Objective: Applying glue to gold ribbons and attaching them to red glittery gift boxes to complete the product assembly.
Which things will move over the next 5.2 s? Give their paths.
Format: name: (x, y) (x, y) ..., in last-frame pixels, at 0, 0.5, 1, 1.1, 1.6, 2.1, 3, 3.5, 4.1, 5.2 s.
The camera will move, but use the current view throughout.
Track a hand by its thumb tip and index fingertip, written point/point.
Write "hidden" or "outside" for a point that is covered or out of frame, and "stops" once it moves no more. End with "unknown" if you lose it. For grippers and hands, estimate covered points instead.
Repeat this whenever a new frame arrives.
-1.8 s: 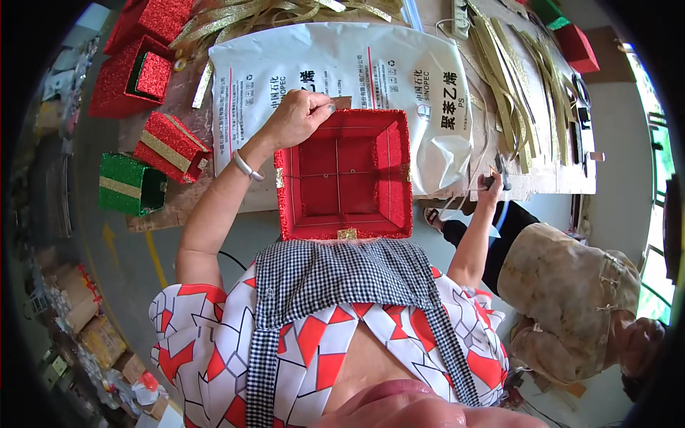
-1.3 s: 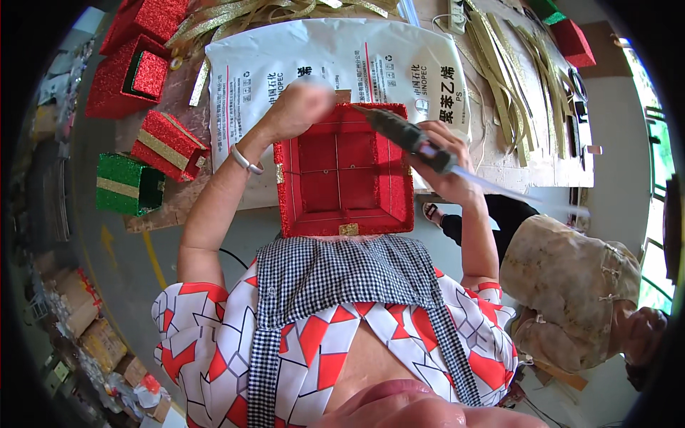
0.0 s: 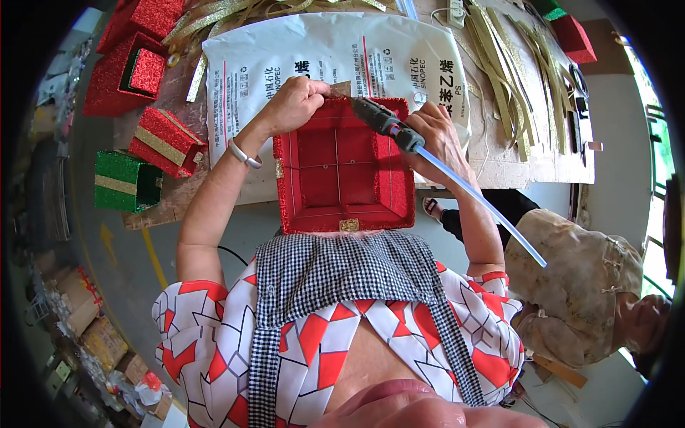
hot glue gun: (385, 123) (386, 113) (383, 110) (396, 111) (502, 170) (494, 181) stops
left hand: (317, 96)/(331, 92) (316, 97)/(330, 95) (320, 95)/(336, 92) (323, 95)/(339, 92) (302, 101)/(320, 95) (304, 107)/(324, 96) (316, 100)/(322, 97) (312, 109)/(311, 106) (318, 102)/(319, 100) (317, 105)/(311, 107)
right hand: (407, 144)/(411, 133) (403, 133)/(409, 125) (401, 132)/(411, 126) (408, 132)/(419, 127) (505, 165)/(501, 164) (429, 80)/(419, 78) (329, 105)/(332, 98) (332, 110)/(335, 104) stops

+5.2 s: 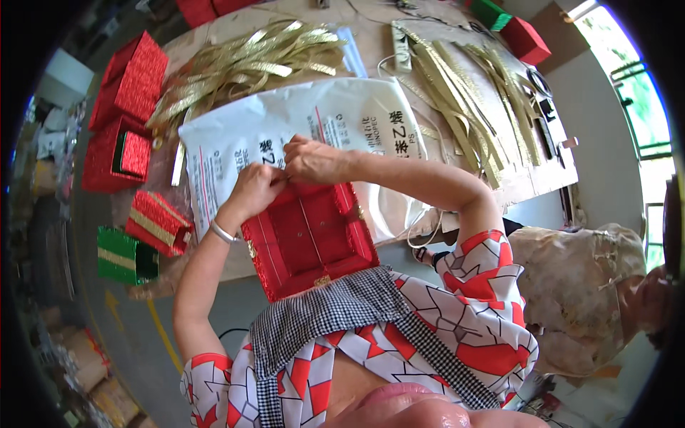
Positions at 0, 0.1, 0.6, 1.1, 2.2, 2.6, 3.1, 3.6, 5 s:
large red glittery gift box: (308, 235) (310, 233) (310, 231) (309, 232) (289, 212) (282, 218) (284, 216) (282, 226) (289, 199)
left hand: (283, 180)/(279, 182) (284, 179)/(280, 182) (286, 178)/(287, 178) (286, 179)/(286, 175) (278, 167)/(281, 163) (272, 175)/(277, 167) (276, 160)/(276, 157) (276, 173)/(278, 162) (287, 149)/(285, 144)
right hand: (296, 179)/(300, 176) (295, 180)/(301, 176) (297, 179)/(300, 173) (297, 180)/(300, 172) (298, 172)/(302, 166) (294, 183)/(291, 170) (291, 160)/(293, 160) (293, 178)/(291, 171) (289, 263)/(293, 254)

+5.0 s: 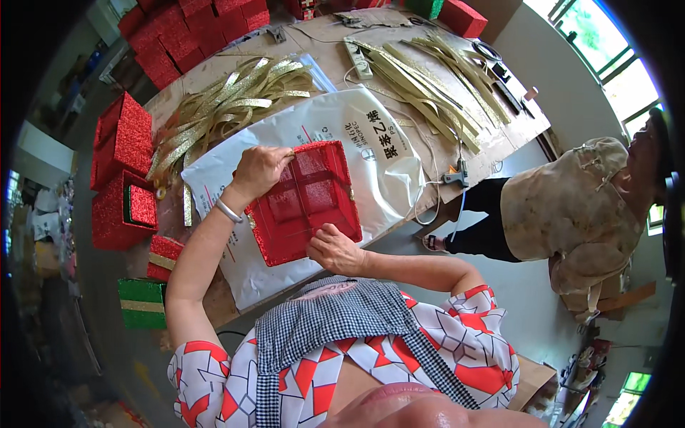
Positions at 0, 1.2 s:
large red glittery gift box: (303, 201) (290, 191)

